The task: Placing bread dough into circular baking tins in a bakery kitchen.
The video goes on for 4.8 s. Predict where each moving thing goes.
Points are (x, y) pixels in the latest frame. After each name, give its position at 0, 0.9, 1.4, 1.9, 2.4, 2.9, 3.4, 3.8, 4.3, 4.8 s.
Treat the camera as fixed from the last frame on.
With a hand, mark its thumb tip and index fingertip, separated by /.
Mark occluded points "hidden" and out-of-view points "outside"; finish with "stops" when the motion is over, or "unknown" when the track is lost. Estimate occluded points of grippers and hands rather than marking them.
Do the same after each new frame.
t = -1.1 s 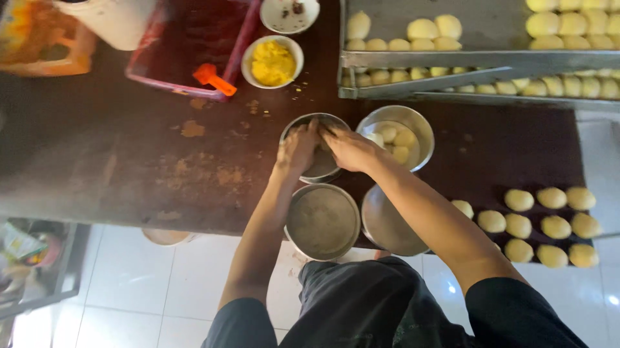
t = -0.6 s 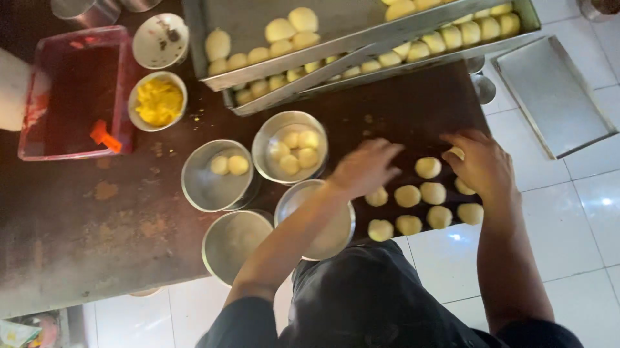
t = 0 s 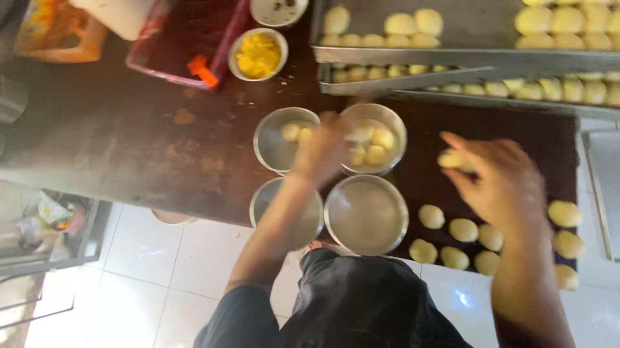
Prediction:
pale dough ball: (452, 159) (311, 146) stops
pale dough ball: (565, 214) (565, 214) (554, 191) (462, 179) (377, 167) (298, 157) stops
pale dough ball: (431, 217) (431, 217) (431, 217) (431, 217) (431, 217) (431, 217) (412, 206) (388, 203) (363, 200) (363, 200)
pale dough ball: (463, 230) (463, 230) (463, 230) (463, 230) (463, 230) (463, 230) (455, 219) (419, 213) (382, 206) (382, 206)
pale dough ball: (490, 237) (490, 237) (490, 237) (490, 237) (490, 237) (490, 237) (490, 237) (490, 237) (490, 237) (470, 226)
pale dough ball: (530, 240) (530, 240) (530, 240) (530, 240) (530, 240) (530, 240) (530, 240) (530, 240) (527, 234) (525, 228)
left hand: (354, 148)/(354, 121) (290, 139)/(291, 119) (287, 133)/(288, 119) (276, 141)/(279, 138) (286, 142)/(282, 133) (381, 187)/(388, 163) (407, 217)/(425, 195) (361, 203)/(365, 184) (459, 232)/(471, 204) (458, 228)/(478, 218)
right hand: (445, 169)/(444, 138) (397, 148)/(393, 128) (538, 198)/(549, 183) (285, 158)/(287, 139) (290, 150)/(297, 135) (453, 216)/(452, 196) (449, 229)/(447, 211) (381, 223)/(379, 208) (501, 230)/(509, 209) (517, 236)/(523, 218)

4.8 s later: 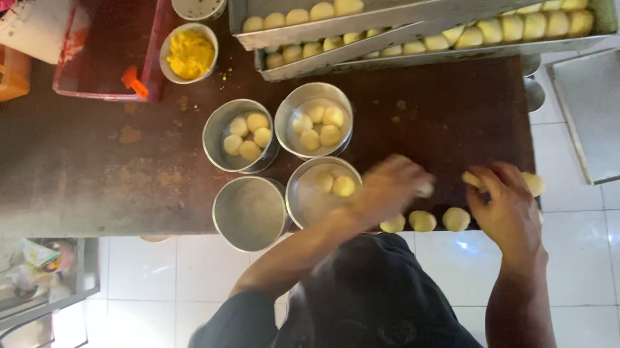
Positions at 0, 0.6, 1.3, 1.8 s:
pale dough ball: (474, 180) (403, 192) (336, 204) hidden
pale dough ball: (531, 184) (531, 184) (502, 177) hidden
left hand: (412, 193)/(429, 179) (316, 197)/(321, 186) (325, 197)/(330, 192) (306, 197)/(309, 190)
right hand: (468, 190)/(470, 171) (336, 215)/(335, 204) (492, 189)/(497, 170) (325, 225)/(318, 205)

